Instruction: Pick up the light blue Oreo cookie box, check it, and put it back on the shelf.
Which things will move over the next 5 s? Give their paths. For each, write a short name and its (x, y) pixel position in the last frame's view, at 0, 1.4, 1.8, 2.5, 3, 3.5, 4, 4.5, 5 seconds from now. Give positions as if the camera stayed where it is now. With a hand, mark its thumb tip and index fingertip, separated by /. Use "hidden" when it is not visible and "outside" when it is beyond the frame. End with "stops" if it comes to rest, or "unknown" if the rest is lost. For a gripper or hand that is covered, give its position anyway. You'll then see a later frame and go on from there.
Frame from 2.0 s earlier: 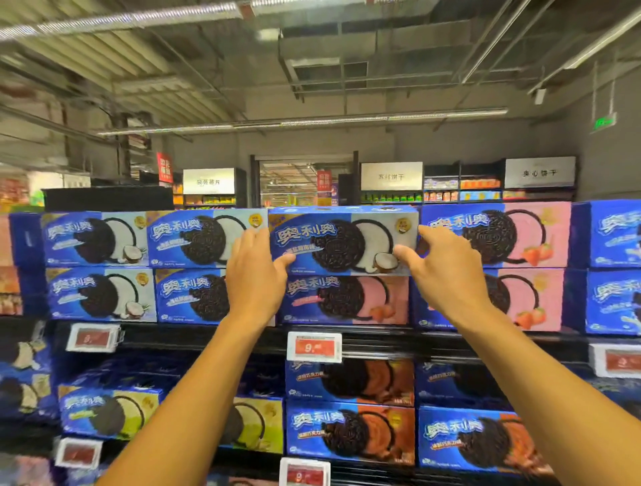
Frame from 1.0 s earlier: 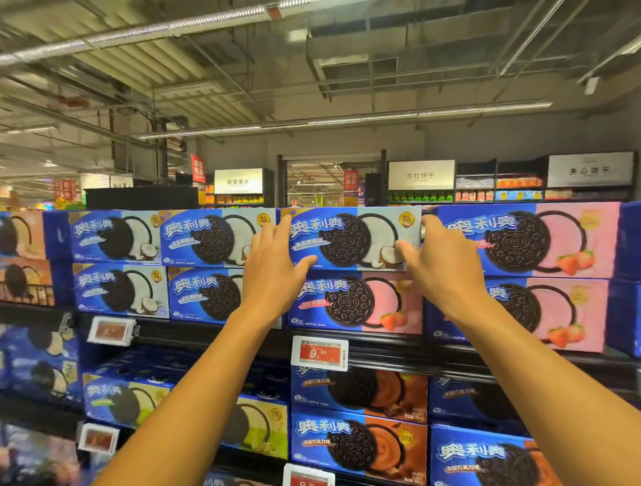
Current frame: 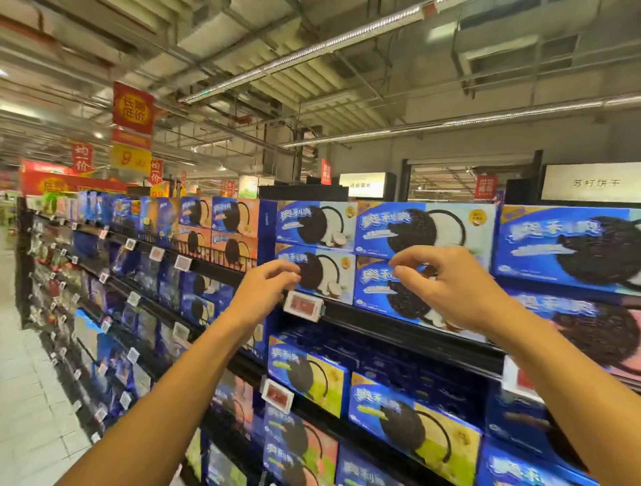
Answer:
light blue coconut Oreo box: (314, 224) (277, 204) (267, 220) (306, 372) (327, 465) outside outside outside outside
left hand: (294, 275)/(303, 273) (226, 205)/(223, 192) (212, 223)/(223, 214) (221, 358)/(241, 344) (228, 441)/(253, 416) (245, 457)/(268, 426) outside outside (291, 477)/(315, 444)
right hand: (397, 272)/(388, 272) (293, 213)/(299, 171) (271, 221)/(305, 180) (377, 407)/(380, 379) outside outside outside outside outside

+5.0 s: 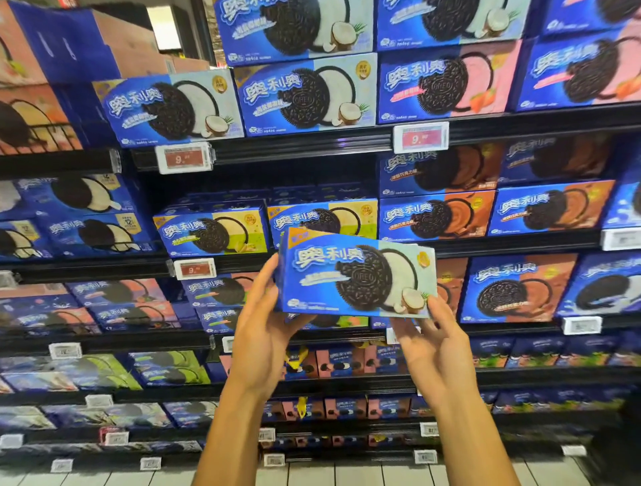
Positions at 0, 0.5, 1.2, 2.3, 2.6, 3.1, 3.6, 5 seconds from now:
light blue coconut Oreo box: (359, 276) (344, 273) (344, 260) (295, 259) (328, 253) (334, 247) (331, 218) (322, 221)
left hand: (278, 284)/(281, 257) (269, 289)/(263, 263) (278, 282)/(290, 274) (298, 276)/(309, 278) (257, 264)/(266, 261) (236, 224)/(265, 238) (242, 251)/(239, 211) (240, 254)/(203, 220)
right hand: (424, 301)/(418, 288) (430, 294)/(426, 277) (409, 291)/(412, 261) (309, 317)/(333, 254) (360, 286)/(399, 231) (427, 227)/(391, 233) (408, 223)/(408, 199) (382, 246)/(412, 192)

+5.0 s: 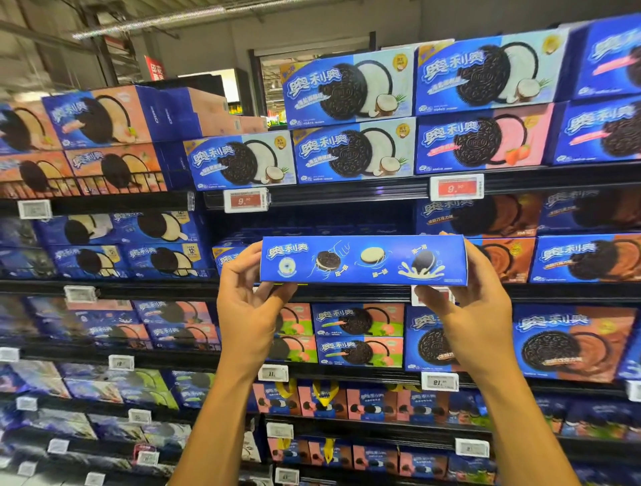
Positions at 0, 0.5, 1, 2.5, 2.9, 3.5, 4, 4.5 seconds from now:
light blue coconut Oreo box: (364, 261) (369, 272) (348, 273) (364, 266) (355, 246) (265, 238) (237, 237) (222, 182)
left hand: (290, 285)/(265, 255) (298, 282)/(281, 247) (308, 278)/(308, 258) (258, 278)/(270, 255) (294, 261)/(301, 235) (253, 225)/(270, 218) (139, 248)/(188, 230) (127, 176)/(145, 173)
right hand: (418, 287)/(446, 239) (425, 272)/(431, 253) (379, 271)/(404, 243) (447, 260)/(410, 245) (410, 238)/(374, 233) (283, 245)/(279, 207) (315, 232)/(331, 197) (270, 183)/(281, 150)

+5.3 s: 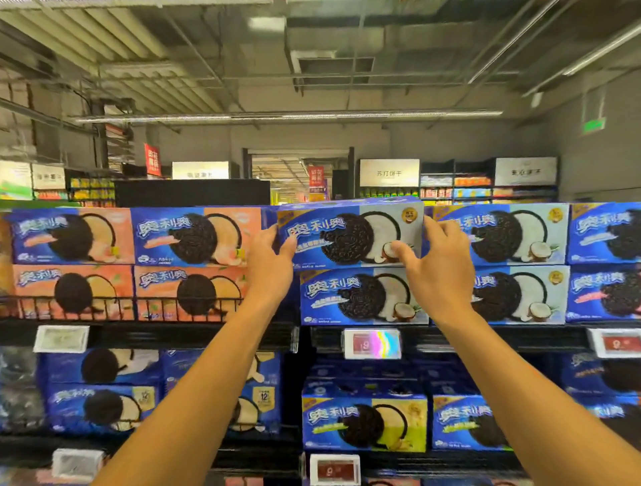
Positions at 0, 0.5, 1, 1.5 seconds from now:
left hand: (290, 235)/(292, 228) (304, 230)/(307, 228) (304, 230)/(305, 228) (305, 231)/(280, 216)
right hand: (394, 243)/(418, 227) (401, 246)/(441, 221) (400, 244)/(434, 246) (418, 238)/(437, 252)

